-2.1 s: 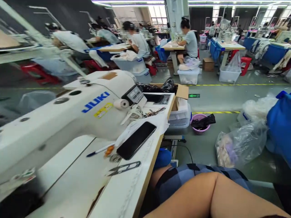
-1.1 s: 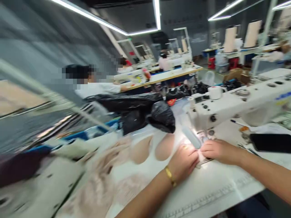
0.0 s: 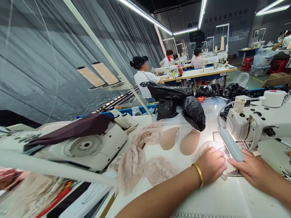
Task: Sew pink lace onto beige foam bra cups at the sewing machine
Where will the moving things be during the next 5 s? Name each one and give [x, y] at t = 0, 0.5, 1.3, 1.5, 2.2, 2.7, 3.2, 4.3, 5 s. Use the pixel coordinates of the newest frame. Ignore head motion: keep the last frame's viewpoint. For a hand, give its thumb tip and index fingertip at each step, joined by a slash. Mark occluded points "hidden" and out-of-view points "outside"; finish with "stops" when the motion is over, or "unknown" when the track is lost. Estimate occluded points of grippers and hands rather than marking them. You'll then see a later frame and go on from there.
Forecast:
pink lace piece with mesh lining: [213, 150] [220, 148] [219, 146] [210, 163] outside [226, 194] [223, 182] [248, 191] [241, 184]
beige foam bra cup: hidden hidden hidden [219, 169] outside [233, 197] [231, 186] [239, 174] [236, 170]
left hand: [228, 168]/[221, 167] [228, 159]/[227, 156] unknown
right hand: [241, 165]/[230, 167] [243, 162]/[238, 165] [237, 161]/[235, 163] [230, 166]/[227, 152] unknown

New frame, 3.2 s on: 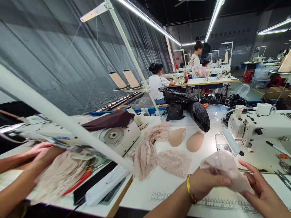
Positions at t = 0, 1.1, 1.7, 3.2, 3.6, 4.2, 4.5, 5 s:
pink lace piece with mesh lining: [223, 170] [242, 178] [237, 173] [231, 164] [227, 155] [231, 157] [233, 159] [231, 158]
beige foam bra cup: [229, 173] [236, 167] [234, 164] [229, 159] [227, 156] [231, 158] [233, 160] [231, 159]
left hand: [233, 184]/[234, 176] [231, 179]/[236, 181] [221, 168]/[225, 169] unknown
right hand: [240, 183]/[238, 165] [242, 159]/[234, 163] [241, 160]/[235, 163] [243, 158]/[239, 158] [239, 159]/[232, 163] [241, 159]/[235, 161] [238, 159]/[232, 157] [238, 160]/[232, 154]

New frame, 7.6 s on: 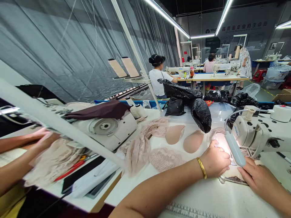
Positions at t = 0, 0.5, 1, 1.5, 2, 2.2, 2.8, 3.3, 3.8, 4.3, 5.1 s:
pink lace piece with mesh lining: [165, 159] [165, 159] [200, 160] [218, 204] [215, 203] [215, 207] [221, 208] [213, 189] [197, 160] [206, 167] [207, 164]
beige foam bra cup: [174, 134] [174, 134] [174, 134] [174, 134] [176, 133] [176, 135] [216, 188] [217, 180] [222, 173] [227, 170] [230, 169]
left hand: [229, 168]/[225, 165] [199, 188]/[206, 181] [189, 163]/[193, 164] [201, 178]/[196, 164] [179, 136]/[178, 134] [180, 131]/[177, 131] [211, 177]/[207, 169] [206, 173]/[199, 171] [217, 179]/[215, 178] [222, 172]/[218, 173] [225, 175]/[220, 175]

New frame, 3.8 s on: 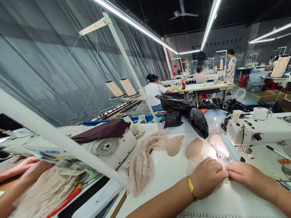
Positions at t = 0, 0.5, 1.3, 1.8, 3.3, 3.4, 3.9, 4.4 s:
pink lace piece with mesh lining: [200, 165] [209, 170] [210, 168] [210, 168] [213, 158] [213, 158] [217, 158] [219, 195]
beige foam bra cup: [224, 173] [228, 169] [230, 168] [232, 168] [227, 169] [227, 168] [225, 166] [224, 201]
left hand: [221, 180]/[219, 179] [224, 173]/[221, 175] [227, 175]/[223, 176] [229, 177]/[226, 176] [228, 164]/[232, 166] [228, 162]/[231, 164] [219, 164]/[225, 161] [210, 181]/[209, 174]
right hand: [233, 176]/[224, 176] [240, 174]/[232, 176] [241, 176]/[237, 181] [242, 176]/[240, 183] [239, 166]/[234, 170] [240, 166]/[235, 170] [232, 165]/[229, 166] [235, 204]/[234, 179]

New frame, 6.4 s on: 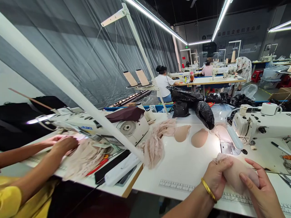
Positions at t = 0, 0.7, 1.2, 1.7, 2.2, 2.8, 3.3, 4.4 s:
pink lace piece with mesh lining: [236, 173] [230, 179] [234, 174] [235, 174] [235, 170] [234, 164] [234, 154] [230, 151]
beige foam bra cup: [238, 174] [234, 169] [233, 161] [234, 160] [233, 157] [229, 149] [228, 145] [228, 147]
left hand: [234, 161]/[232, 159] [222, 185]/[226, 190] [227, 173]/[223, 172] [227, 171]/[223, 170] [226, 162]/[222, 164] [221, 154]/[222, 158] [228, 151]/[228, 156] [227, 166]/[228, 159]
right hand: [243, 170]/[245, 158] [241, 165]/[235, 165] [242, 156]/[233, 157] [242, 157]/[232, 154] [245, 156]/[235, 156] [241, 165]/[235, 165] [247, 157]/[239, 158] [244, 156]/[238, 159]

